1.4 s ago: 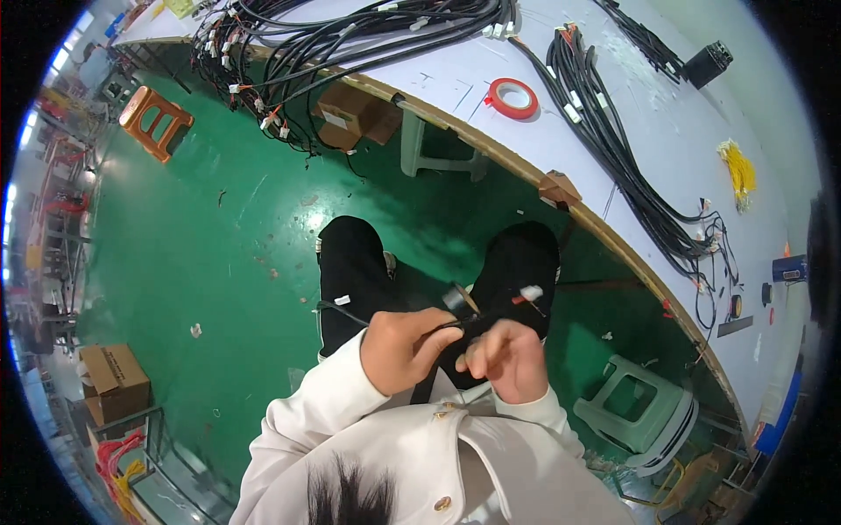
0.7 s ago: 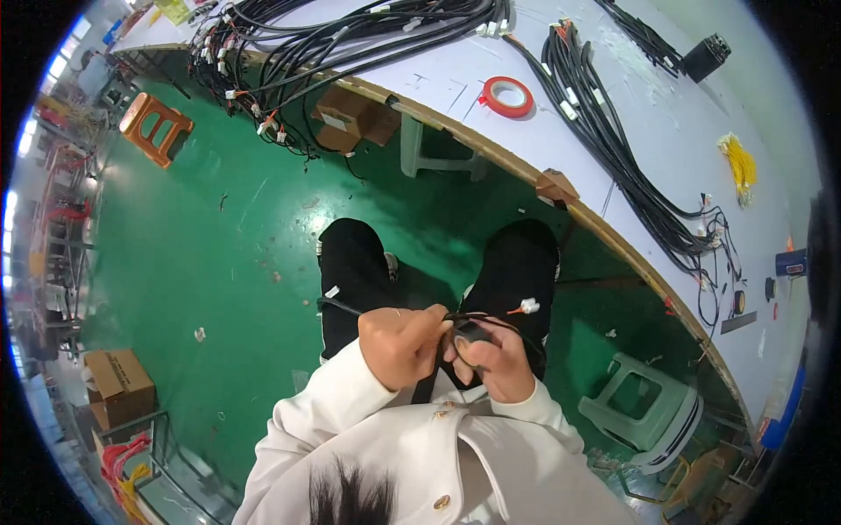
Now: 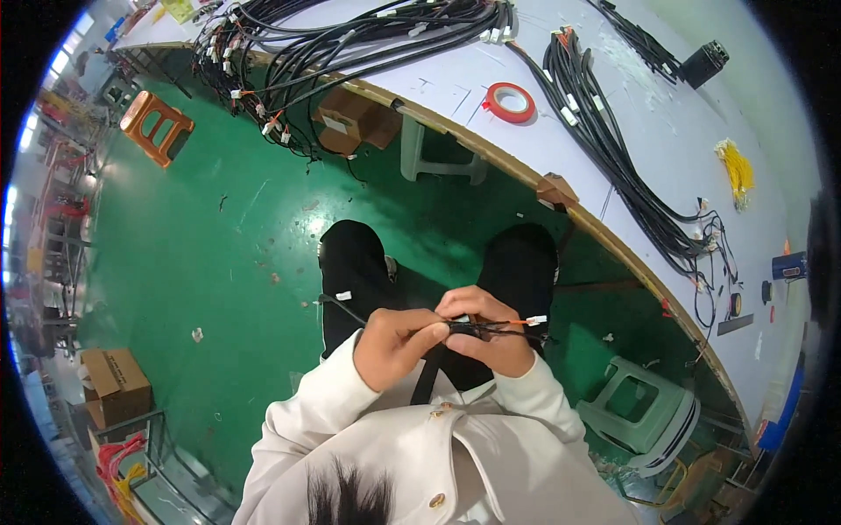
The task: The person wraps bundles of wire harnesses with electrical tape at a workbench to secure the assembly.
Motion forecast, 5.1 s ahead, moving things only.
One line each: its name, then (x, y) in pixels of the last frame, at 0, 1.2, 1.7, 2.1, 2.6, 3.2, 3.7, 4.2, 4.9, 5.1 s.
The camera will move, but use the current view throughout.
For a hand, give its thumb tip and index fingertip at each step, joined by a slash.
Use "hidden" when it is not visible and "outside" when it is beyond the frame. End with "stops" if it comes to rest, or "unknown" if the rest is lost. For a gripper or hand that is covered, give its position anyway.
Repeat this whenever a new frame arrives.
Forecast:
black electrical tape roll: (463, 323) hidden (560, 142) stops
black wire harness with white connectors: (427, 377) (419, 374) (423, 375) (334, 295) (237, 301) (411, 88) (403, 71) stops
black wire harness with white connectors: hidden hidden hidden hidden hidden hidden (605, 144) (654, 200) (575, 360) (419, 301)
left hand: (444, 333)/(442, 339) (340, 229)/(367, 234) (386, 254)/(412, 257) (228, 266)/(269, 268) (46, 323)/(49, 318) (283, 143)/(287, 134) (414, 161)/(422, 155) (506, 83)/(510, 40) (144, 215)/(138, 189) (207, 231)/(209, 223)
right hand: (450, 344)/(448, 316) (513, 146)/(533, 126) (425, 243)/(411, 207) (317, 358)/(312, 276) (401, 292)/(406, 249) (501, 135)/(492, 115) (588, 86)/(598, 81) (626, 178)/(633, 146) (745, 315)/(742, 305) (573, 344)/(564, 339)

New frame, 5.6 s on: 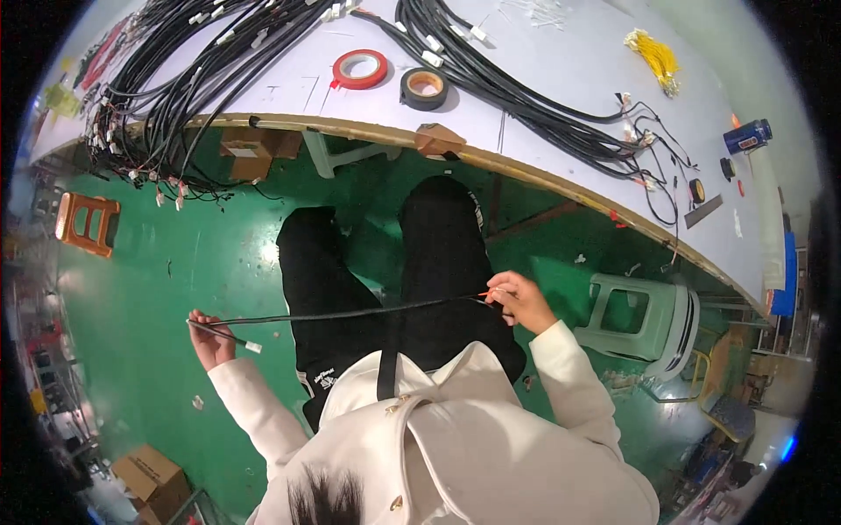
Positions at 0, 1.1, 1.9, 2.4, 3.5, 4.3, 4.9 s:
black wire harness with white connectors: (344, 314) (362, 299) (383, 268) (365, 271) (350, 302) (338, 387) (373, 362)
left hand: (188, 322)/(190, 313) (213, 306)/(218, 297) (254, 286)/(254, 282) (232, 301)/(239, 292) (219, 307)/(220, 308) (230, 241)/(250, 238) (377, 270)/(387, 247)
right hand: (493, 295)/(488, 287) (552, 279)/(554, 279) (513, 302)/(508, 288) (507, 313)/(506, 301) (521, 281)/(521, 279) (303, 223)/(287, 193) (377, 228)/(374, 227)

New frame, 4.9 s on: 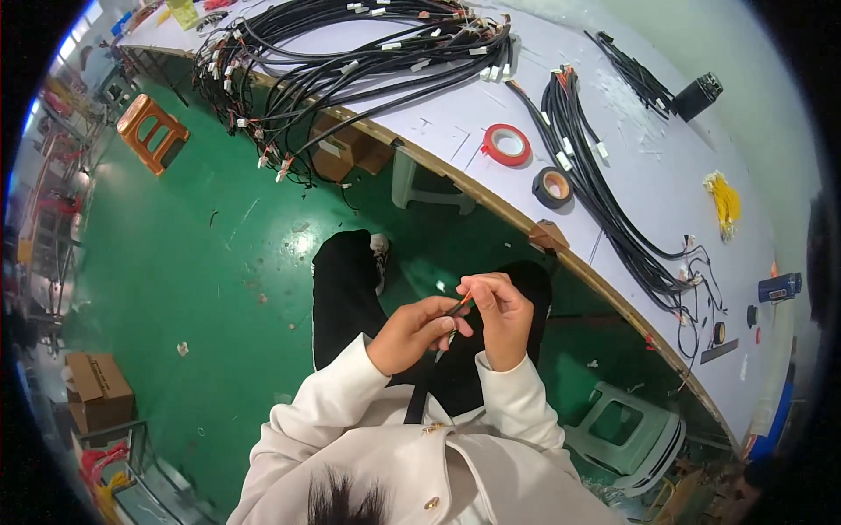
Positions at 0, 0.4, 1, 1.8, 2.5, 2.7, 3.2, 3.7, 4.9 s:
left hand: (453, 323)/(466, 306) (460, 321)/(471, 314) (455, 314)/(463, 322) (453, 318)/(464, 327) (453, 312)/(472, 308) (462, 325)/(477, 315) (441, 290)/(448, 276) (448, 276)/(455, 262) (465, 309)/(464, 309)
right hand: (472, 289)/(467, 286) (480, 298)/(478, 306) (477, 299)/(472, 299) (487, 294)/(477, 299) (476, 306)/(478, 296) (460, 312)/(474, 298) (471, 304)/(461, 290) (456, 309)/(457, 290) (480, 296)/(482, 309)

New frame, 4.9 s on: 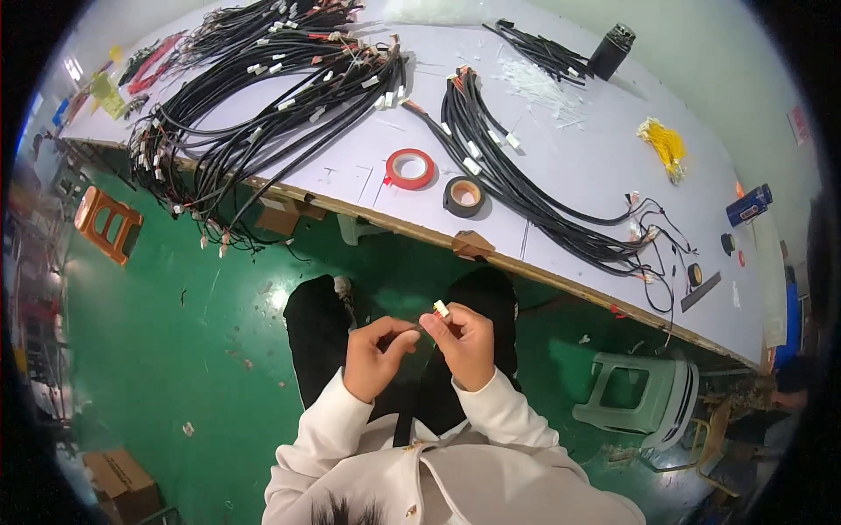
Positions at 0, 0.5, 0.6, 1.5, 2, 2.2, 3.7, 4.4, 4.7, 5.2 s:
black electrical tape roll: (464, 197) (464, 197) (464, 197) (460, 195) (452, 361) hidden (426, 373) hidden hidden hidden
black wire harness with white connectors: (403, 427) (414, 346) (410, 348) (416, 363) (407, 334) (413, 345) (412, 427) (417, 353) (419, 354) (427, 354)
left hand: (418, 336)/(419, 335) (395, 312)/(395, 319) (399, 314)/(398, 320) (402, 323)/(401, 332) (406, 325)/(408, 335) (418, 337)/(419, 341) (412, 343)/(415, 341) (408, 339)/(410, 338) (413, 345)/(416, 346) (419, 349)/(422, 349)
right hand: (428, 320)/(435, 331) (479, 218)/(478, 178) (471, 214)/(465, 180) (454, 222)/(442, 188) (451, 360)/(444, 360) (432, 374)/(427, 376) (438, 384)/(431, 360) (432, 392)/(430, 379) (426, 393)/(434, 390) (430, 386)/(439, 385)

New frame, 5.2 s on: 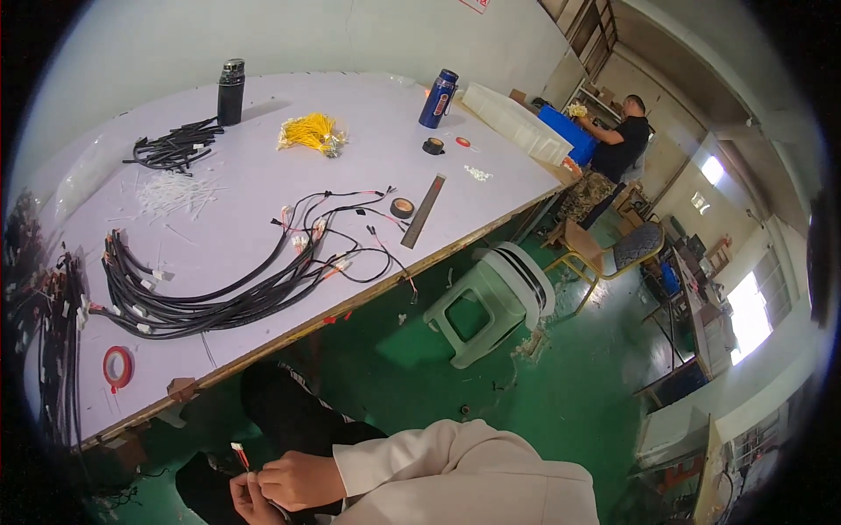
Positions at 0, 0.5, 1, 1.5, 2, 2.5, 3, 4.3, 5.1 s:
black wire harness with white connectors: (254, 478) (255, 478) (254, 479) (257, 480) (249, 480) (255, 478) (255, 478) outside outside
left hand: (250, 478)/(255, 474) (251, 478)/(256, 476) (251, 479)/(254, 474) (258, 485)/(261, 481) (245, 482)/(252, 475) (254, 483)/(259, 476) (255, 483)/(259, 479) (260, 485)/(265, 484) (275, 495)/(283, 501)
right hand: (274, 498)/(278, 492) (285, 502)/(288, 498) (280, 502)/(274, 490) (275, 506)/(267, 491) (271, 500)/(263, 493) (272, 504)/(269, 500) (264, 495)/(276, 492) (296, 473)/(281, 462) (302, 490)/(271, 467)

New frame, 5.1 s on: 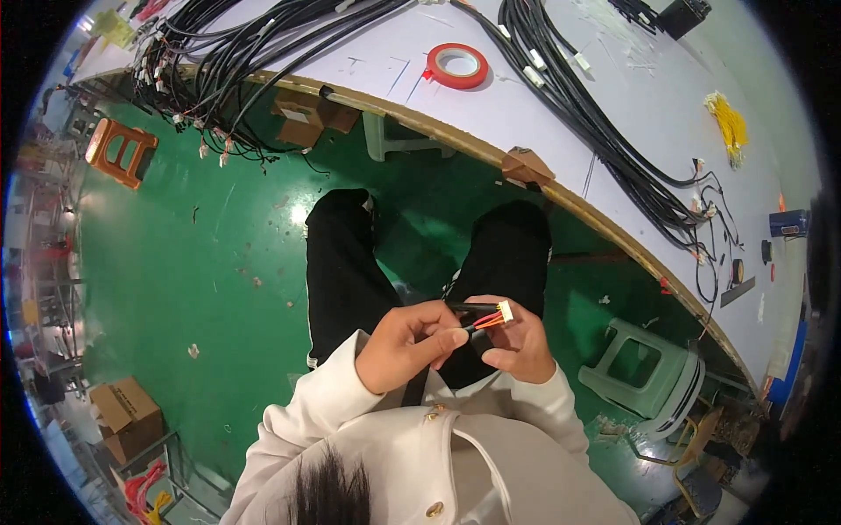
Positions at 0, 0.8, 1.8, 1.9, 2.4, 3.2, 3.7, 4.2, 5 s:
black electrical tape roll: (481, 341) (482, 352) (459, 289) (462, 294) (467, 337) (448, 299) (476, 328) (498, 264) (532, 142)
left hand: (462, 337)/(455, 345) (467, 342)/(457, 345) (452, 318)/(453, 329) (454, 322)/(455, 337) (445, 320)/(443, 320) (448, 330)/(446, 345) (450, 329)/(446, 333) (438, 312)/(441, 311) (419, 258)/(437, 272)
right hand: (485, 359)/(473, 301) (491, 369)/(468, 333) (473, 367)/(461, 326) (467, 349)/(461, 293) (461, 353)/(459, 317) (461, 340)/(469, 271) (466, 340)/(476, 300) (469, 320)/(456, 313) (526, 134)/(534, 119)

